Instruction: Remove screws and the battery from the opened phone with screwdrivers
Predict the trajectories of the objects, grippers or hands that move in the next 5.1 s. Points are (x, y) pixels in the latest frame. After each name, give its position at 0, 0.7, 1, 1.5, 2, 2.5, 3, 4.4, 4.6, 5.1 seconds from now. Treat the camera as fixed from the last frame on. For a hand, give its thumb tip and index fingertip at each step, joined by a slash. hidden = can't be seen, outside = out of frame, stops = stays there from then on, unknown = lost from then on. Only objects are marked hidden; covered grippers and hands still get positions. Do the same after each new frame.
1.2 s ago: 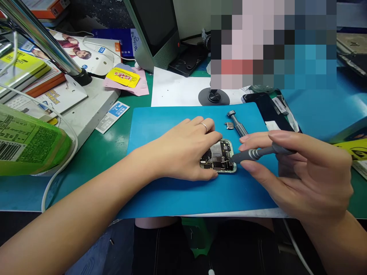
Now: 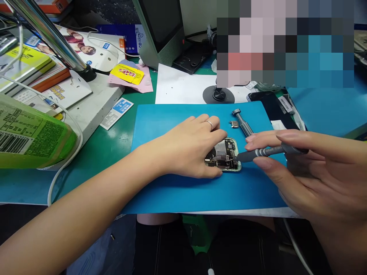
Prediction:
right hand: (248, 156)/(282, 125) (243, 155)/(281, 118) (251, 155)/(283, 119) (251, 157)/(274, 123) (248, 152)/(278, 113) (245, 154)/(279, 118) (250, 157)/(282, 120) (251, 155)/(278, 123) unknown

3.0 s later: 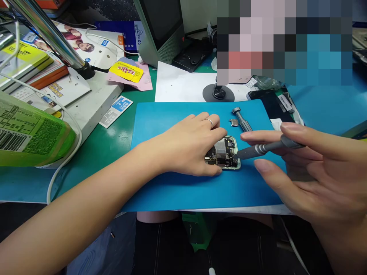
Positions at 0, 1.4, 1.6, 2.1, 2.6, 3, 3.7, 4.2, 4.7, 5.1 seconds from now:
grey precision screwdriver: (265, 149) (268, 149) hidden hidden hidden (335, 162) (342, 167) (346, 172) (348, 173) (340, 173)
left hand: (218, 167)/(217, 144) (218, 167)/(217, 143) (218, 168)/(217, 143) (220, 169)/(218, 143) (220, 168)/(220, 141) (220, 170)/(218, 142) (222, 169)/(217, 142) (219, 163)/(214, 138) (219, 164)/(216, 139) (238, 182)/(248, 136)

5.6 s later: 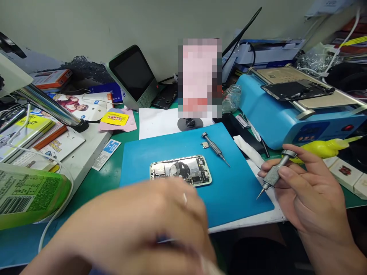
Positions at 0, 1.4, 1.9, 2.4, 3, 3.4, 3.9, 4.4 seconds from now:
grey precision screwdriver: (274, 174) (267, 179) (264, 179) (245, 177) (240, 172) stops
right hand: (276, 164)/(282, 145) (270, 169)/(268, 149) (267, 169)/(265, 150) (251, 173)/(264, 162) (240, 169)/(254, 161) stops

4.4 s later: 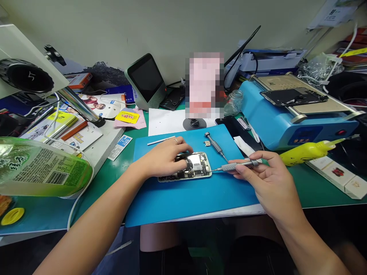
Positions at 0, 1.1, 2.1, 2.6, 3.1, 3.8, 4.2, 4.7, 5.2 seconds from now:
grey precision screwdriver: (236, 166) (237, 166) (215, 152) (216, 153) (216, 153) (213, 157) (208, 157) stops
right hand: (235, 163)/(250, 158) (239, 164)/(254, 158) (214, 158)/(214, 138) (215, 160)/(215, 140) (214, 160)/(216, 138) (212, 164)/(208, 146) (210, 165)/(203, 145) (208, 162)/(201, 140) (210, 163)/(202, 141)

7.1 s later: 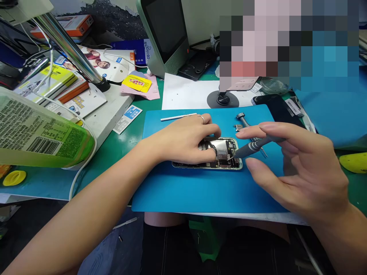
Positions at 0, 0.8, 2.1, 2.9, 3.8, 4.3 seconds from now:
grey precision screwdriver: (253, 146) (257, 144) (276, 143) (274, 147) (273, 152) (280, 147)
right hand: (246, 159)/(261, 121) (242, 157)/(268, 120) (255, 150)/(296, 107) (249, 158)/(295, 124) (250, 160)/(289, 134) (253, 156)/(320, 124)

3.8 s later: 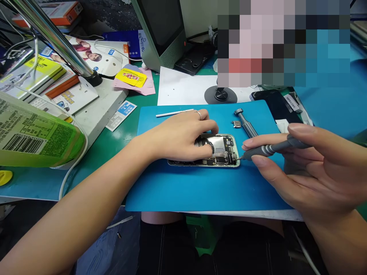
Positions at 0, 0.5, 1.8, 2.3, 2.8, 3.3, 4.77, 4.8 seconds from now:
grey precision screwdriver: (273, 148) (280, 144) (297, 128) (301, 129) (322, 138) (319, 135) (275, 138) (275, 138)
left hand: (209, 145)/(214, 137) (210, 146)/(215, 136) (246, 160)/(242, 161) (246, 159)/(237, 161) (243, 157)/(235, 161) (246, 167)/(240, 152) (225, 169)/(230, 139) (225, 169)/(230, 139)
right hand: (248, 157)/(292, 129) (251, 153)/(327, 117) (285, 129)/(335, 93) (282, 130)/(343, 89) (282, 144)/outside (280, 140)/outside (257, 140)/(289, 112) (257, 141)/(289, 112)

